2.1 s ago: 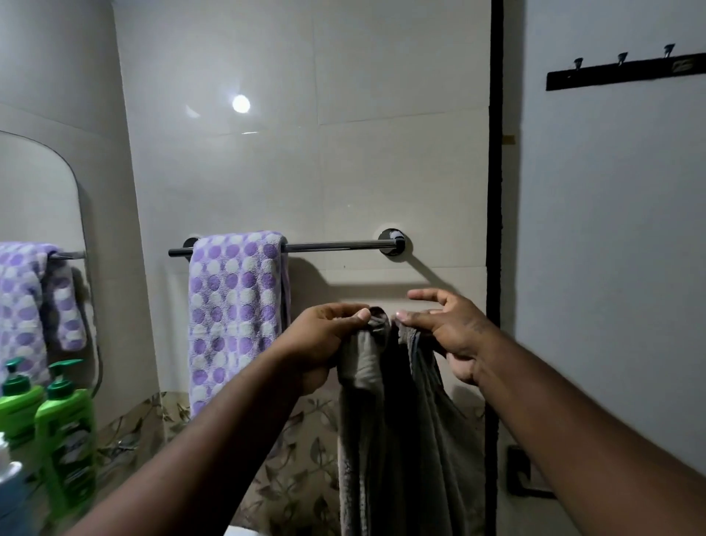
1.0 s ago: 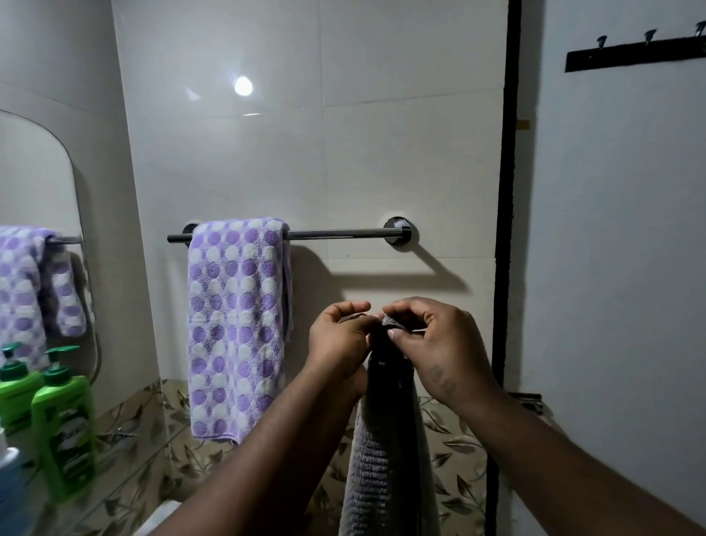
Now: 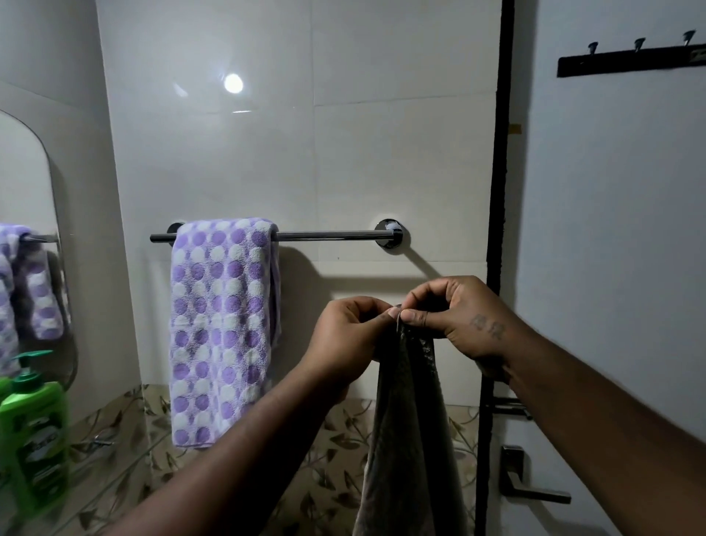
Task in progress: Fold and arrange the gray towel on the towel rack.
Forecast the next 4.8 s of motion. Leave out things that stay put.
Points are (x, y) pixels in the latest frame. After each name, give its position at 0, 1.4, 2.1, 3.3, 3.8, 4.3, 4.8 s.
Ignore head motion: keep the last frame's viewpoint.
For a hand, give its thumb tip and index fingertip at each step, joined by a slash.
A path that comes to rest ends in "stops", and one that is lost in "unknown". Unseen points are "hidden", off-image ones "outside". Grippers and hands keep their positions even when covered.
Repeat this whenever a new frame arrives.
gray ribbed towel: (410, 437) (408, 423) (393, 447) (408, 435) (393, 437) (396, 433) (416, 407)
left hand: (399, 310)/(404, 325) (384, 357)/(380, 376) (383, 330)/(366, 344) (358, 337)/(333, 360) (395, 336)/(370, 333) (370, 325)/(352, 344) (362, 341)/(327, 359)
right hand: (401, 319)/(403, 316) (419, 276)/(414, 278) (387, 339)/(383, 326) (427, 293)/(420, 278) (381, 329)/(386, 330) (381, 350)/(361, 293) (412, 270)/(421, 286)

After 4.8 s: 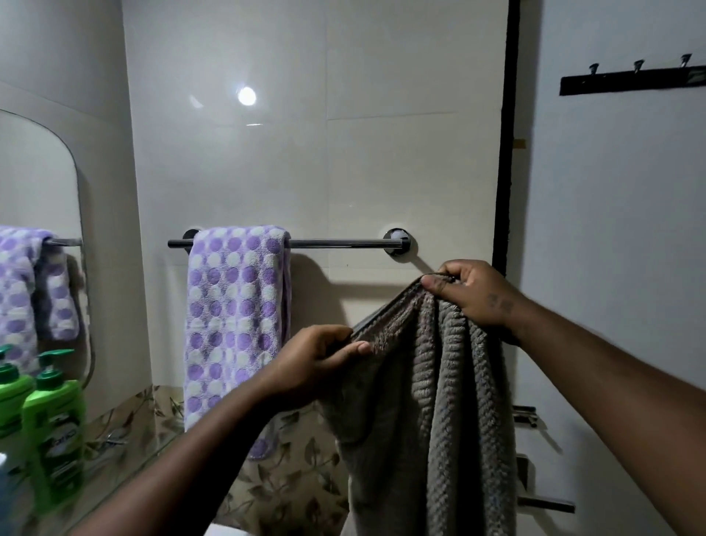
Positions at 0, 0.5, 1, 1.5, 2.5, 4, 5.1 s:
gray ribbed towel: (425, 409) (404, 432) (387, 433) (387, 433) (382, 426) (394, 414) (370, 389)
left hand: (374, 345)/(339, 362) (356, 299)/(343, 327) (390, 315)/(391, 319) (382, 304)/(371, 285) (377, 307)/(377, 296) (394, 349)/(374, 317) (331, 255)/(336, 262)
right hand: (421, 278)/(430, 293) (406, 275)/(421, 276) (378, 293)/(386, 289) (377, 310)/(391, 296) (395, 306)/(405, 284) (423, 278)/(425, 263) (452, 278)/(443, 261)

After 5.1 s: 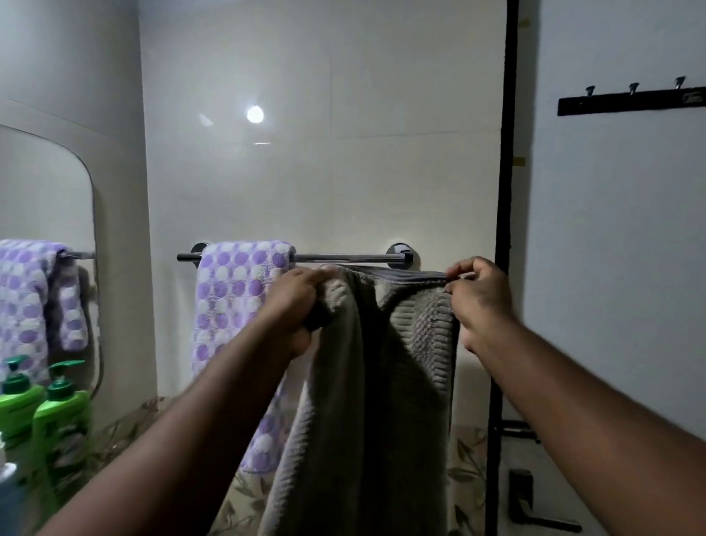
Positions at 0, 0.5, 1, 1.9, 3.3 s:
gray ribbed towel: (373, 403) (391, 409) (399, 375) (350, 310) (337, 357)
left hand: (335, 271)/(340, 277) (374, 252)/(368, 241) (383, 281)/(362, 262) (353, 233)/(343, 243) (310, 328)/(302, 316)
right hand: (454, 293)/(444, 277) (372, 301)/(381, 268) (426, 268)/(436, 245) (376, 208)/(390, 187) (322, 256)/(329, 235)

